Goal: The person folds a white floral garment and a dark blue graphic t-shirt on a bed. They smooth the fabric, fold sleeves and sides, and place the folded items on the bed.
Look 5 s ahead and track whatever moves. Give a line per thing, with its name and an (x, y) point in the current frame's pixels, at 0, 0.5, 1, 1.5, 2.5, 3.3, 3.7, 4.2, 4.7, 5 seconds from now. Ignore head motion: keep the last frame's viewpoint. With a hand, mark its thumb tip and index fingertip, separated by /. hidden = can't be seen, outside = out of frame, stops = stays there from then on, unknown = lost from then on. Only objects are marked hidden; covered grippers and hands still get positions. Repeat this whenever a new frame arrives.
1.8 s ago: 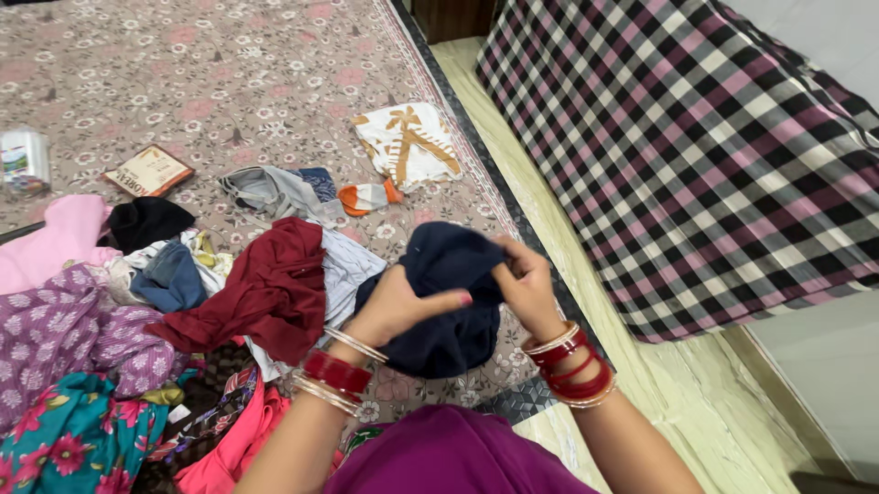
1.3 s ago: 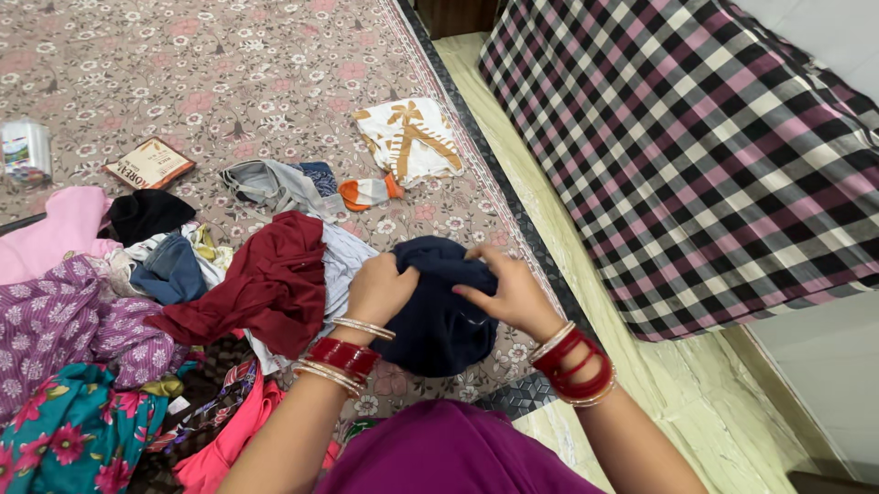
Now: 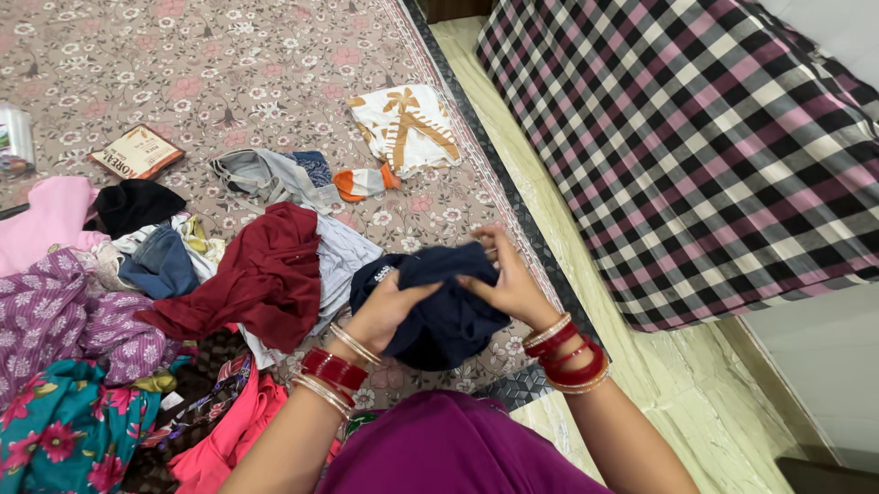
dark blue graphic t-shirt: (437, 306) (429, 298) (452, 274) (440, 309) (426, 304) (436, 272) (435, 285) (443, 288) (443, 297) (450, 300)
left hand: (439, 284)/(451, 272) (420, 262)/(427, 254) (336, 258)/(338, 265) (481, 274)/(491, 239) (419, 231)/(412, 218) (430, 183)/(437, 180) (438, 215)/(440, 204) (416, 257)/(412, 252) (416, 245)/(429, 240) (446, 307)/(439, 278)
right hand: (467, 277)/(476, 239) (471, 264)/(475, 260) (656, 200)/(643, 201) (499, 281)/(496, 237) (492, 242)/(479, 240) (452, 264)/(464, 245) (466, 266)/(459, 255) (490, 239)/(476, 232) (472, 277)/(467, 259) (478, 270)/(463, 255)

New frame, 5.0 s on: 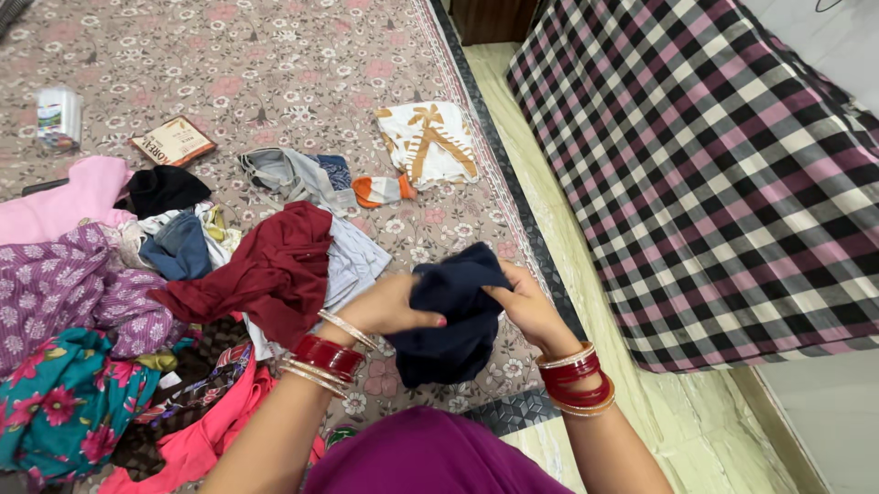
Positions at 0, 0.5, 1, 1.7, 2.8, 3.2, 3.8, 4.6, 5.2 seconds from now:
dark blue graphic t-shirt: (449, 313) (444, 308) (436, 303) (425, 304) (454, 293) (448, 316) (473, 286) (457, 205) (456, 165)
left hand: (444, 318)/(441, 289) (456, 293)/(458, 260) (418, 264)/(433, 259) (431, 273)/(447, 267) (403, 236)/(409, 233) (456, 261)/(463, 249) (370, 225)/(361, 211) (241, 105)/(251, 87) (188, 29)/(197, 12)
right hand: (480, 286)/(467, 269) (466, 303)/(462, 276) (467, 286)/(476, 261) (443, 321)/(431, 289) (596, 261)/(615, 240) (490, 261)/(485, 240) (569, 238)/(586, 219) (723, 182)/(716, 169) (784, 141)/(759, 119)

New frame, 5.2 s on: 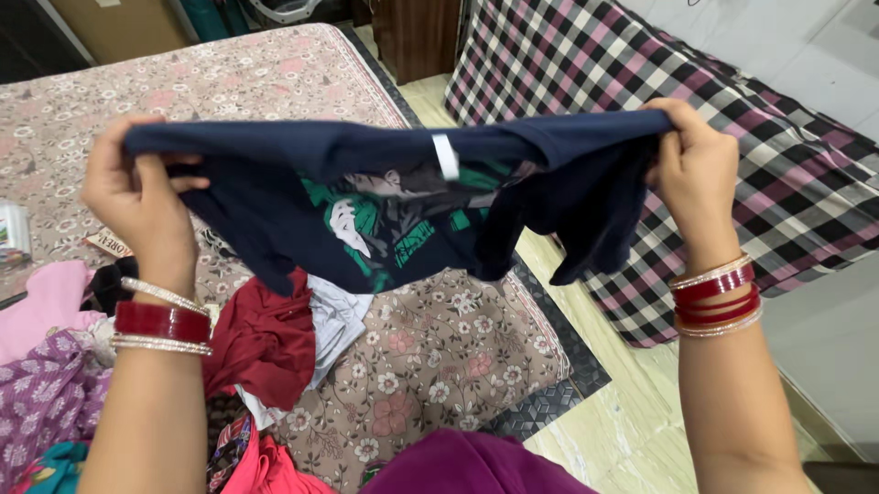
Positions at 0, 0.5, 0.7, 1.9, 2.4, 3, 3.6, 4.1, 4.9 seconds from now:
dark blue graphic t-shirt: (412, 199) (434, 271) (449, 247) (425, 255) (423, 232) (434, 268) (434, 271) (436, 267) (417, 244)
left hand: (150, 132)/(156, 117) (181, 253)/(193, 238) (221, 145)/(233, 145) (361, 377)/(364, 368) (318, 289)/(310, 283) (264, 348)/(279, 351) (373, 397)/(363, 376) (359, 355)/(351, 348) (277, 332)/(275, 307)
right hand: (671, 124)/(647, 111) (738, 185)/(715, 180) (688, 115)/(686, 139) (517, 324)/(514, 305) (555, 249)/(550, 242) (574, 329)/(573, 321) (554, 345)/(556, 338) (593, 343)/(593, 333) (629, 230)/(616, 227)

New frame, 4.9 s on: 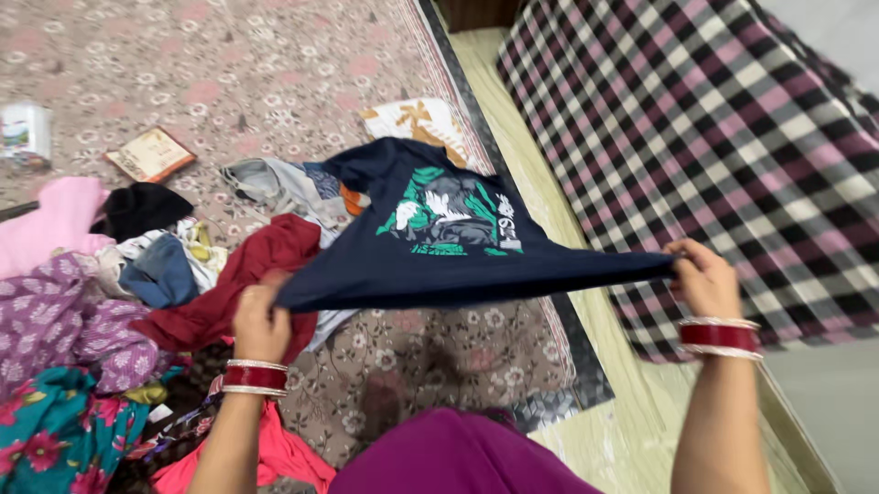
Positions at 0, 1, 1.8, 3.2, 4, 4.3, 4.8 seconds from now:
dark blue graphic t-shirt: (437, 233) (426, 14) (428, 267) (439, 278) (462, 267) (458, 278) (461, 253)
left hand: (274, 300)/(275, 275) outside (304, 423)/(311, 404) (352, 423)/(343, 425) (330, 406)/(325, 389) (340, 401)/(347, 373) (298, 268)/(307, 266)
right hand: (680, 261)/(665, 254) (791, 52)/(793, 31) (584, 380)/(577, 369) (606, 375)/(608, 369) (657, 345)/(658, 330) (648, 365)/(634, 347) (657, 260)/(657, 257)

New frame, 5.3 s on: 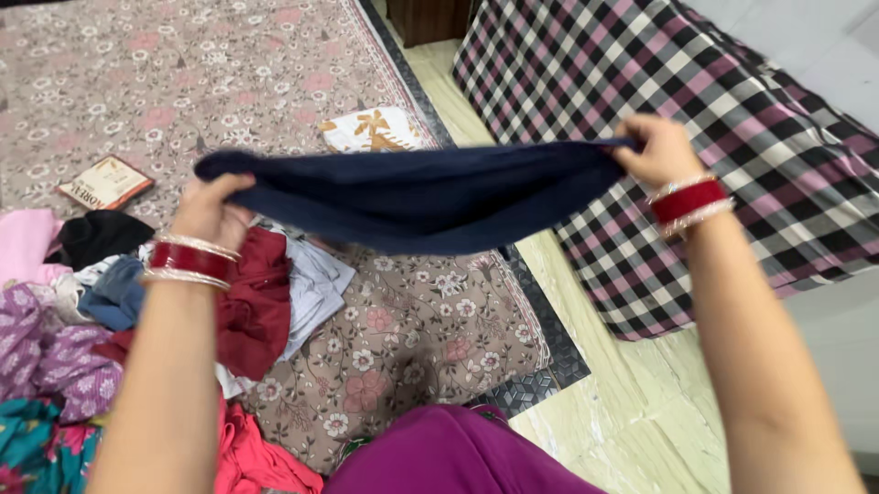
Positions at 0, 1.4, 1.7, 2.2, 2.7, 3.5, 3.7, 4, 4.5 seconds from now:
dark blue graphic t-shirt: (419, 196) (438, 199) (401, 11) (408, 178) (428, 270) (410, 263) (413, 267) (403, 252) (396, 247)
left hand: (242, 185)/(231, 168) (198, 66)/(208, 58) outside (239, 308)/(258, 267) (334, 419)/(335, 404) (346, 413)/(336, 406) (347, 416)/(338, 414) (356, 419)/(340, 414) (352, 437)/(344, 434)
right hand: (617, 147)/(618, 148) (645, 69)/(633, 69) outside (613, 218)/(598, 213) (566, 352)/(555, 342) (427, 264)/(428, 262) (372, 208)/(368, 210) (306, 183)/(300, 177) (287, 188)/(287, 180)

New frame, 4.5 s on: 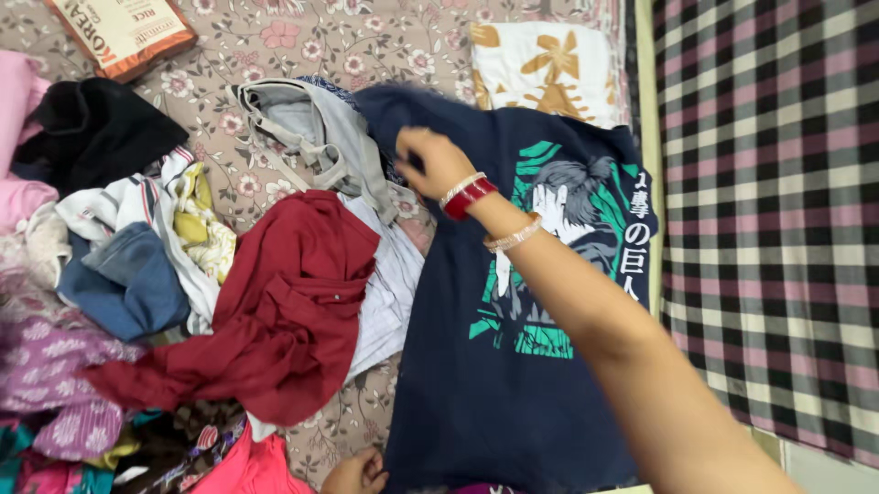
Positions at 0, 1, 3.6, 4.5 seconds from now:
dark blue graphic t-shirt: (522, 295) (563, 308) (557, 290) (559, 316)
left hand: (384, 478)/(375, 468) (491, 473)/(485, 471) unknown
right hand: (404, 159)/(409, 147) (532, 357)/(528, 355) (493, 407)/(516, 418) (512, 463)/(520, 468)

